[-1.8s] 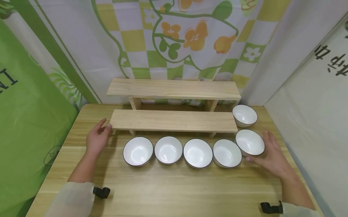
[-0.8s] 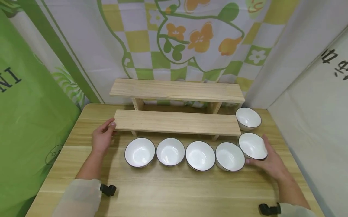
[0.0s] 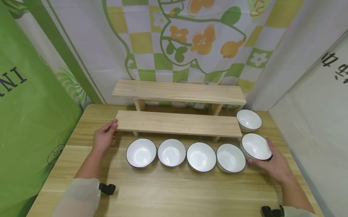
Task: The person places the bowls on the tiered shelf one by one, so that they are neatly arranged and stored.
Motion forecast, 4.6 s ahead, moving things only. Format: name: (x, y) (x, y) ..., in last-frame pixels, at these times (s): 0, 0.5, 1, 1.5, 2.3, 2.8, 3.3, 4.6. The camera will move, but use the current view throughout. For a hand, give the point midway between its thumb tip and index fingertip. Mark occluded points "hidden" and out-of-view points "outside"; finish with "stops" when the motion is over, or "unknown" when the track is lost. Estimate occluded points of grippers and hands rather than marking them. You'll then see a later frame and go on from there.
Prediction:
white bowl with dark rim: (256, 148) (259, 140) (252, 132) (243, 127) (225, 116) (213, 110) (198, 105) (171, 96)
right hand: (260, 147) (264, 140) (257, 132) (247, 127) (229, 116) (218, 110) (203, 105) (176, 96)

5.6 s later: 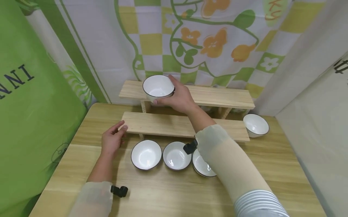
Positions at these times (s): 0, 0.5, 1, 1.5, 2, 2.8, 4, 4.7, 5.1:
white bowl with dark rim: (159, 88) (156, 86) (153, 84) stops
right hand: (164, 88) (162, 86) (159, 84) (163, 82) (170, 84) (184, 89) (205, 96) (220, 103) (224, 107)

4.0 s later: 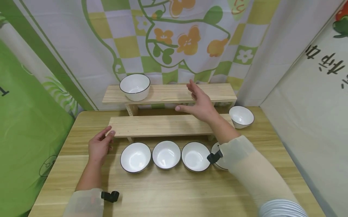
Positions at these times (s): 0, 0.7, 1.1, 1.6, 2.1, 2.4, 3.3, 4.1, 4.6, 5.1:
right hand: (185, 93) (201, 99) (205, 103) (210, 107) (214, 111) (217, 113) (228, 117) (236, 116) (244, 116) (246, 117)

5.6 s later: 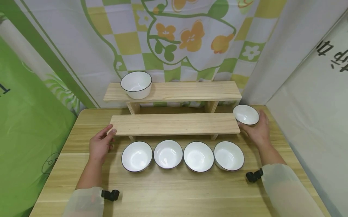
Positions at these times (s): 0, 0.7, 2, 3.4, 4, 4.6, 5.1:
white bowl with dark rim: (246, 116) (246, 116) (252, 114) (259, 110) (257, 108) (254, 106) (251, 104)
right hand: (251, 116) (250, 116) (256, 115) (264, 111) (263, 109) (260, 106) (257, 104)

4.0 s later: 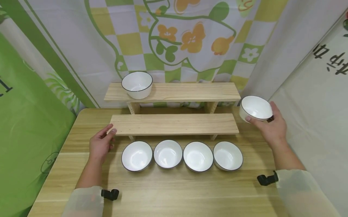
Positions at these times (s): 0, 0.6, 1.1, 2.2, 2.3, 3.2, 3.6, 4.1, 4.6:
white bowl with dark rim: (256, 109) (253, 106) (250, 104) (234, 97) (233, 96) (218, 92) (210, 91) (199, 89) (190, 87)
right hand: (262, 109) (258, 107) (255, 104) (239, 97) (238, 97) (223, 93) (216, 92) (205, 89) (196, 87)

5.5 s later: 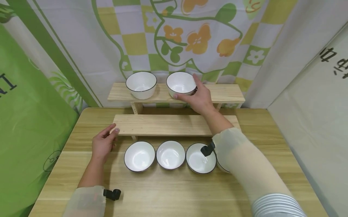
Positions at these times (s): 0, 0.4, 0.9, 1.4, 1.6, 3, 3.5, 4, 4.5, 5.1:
right hand: (187, 85) (185, 84) (185, 84) (192, 85) (195, 86) (210, 94) (211, 98) (214, 102) (217, 106) (219, 112)

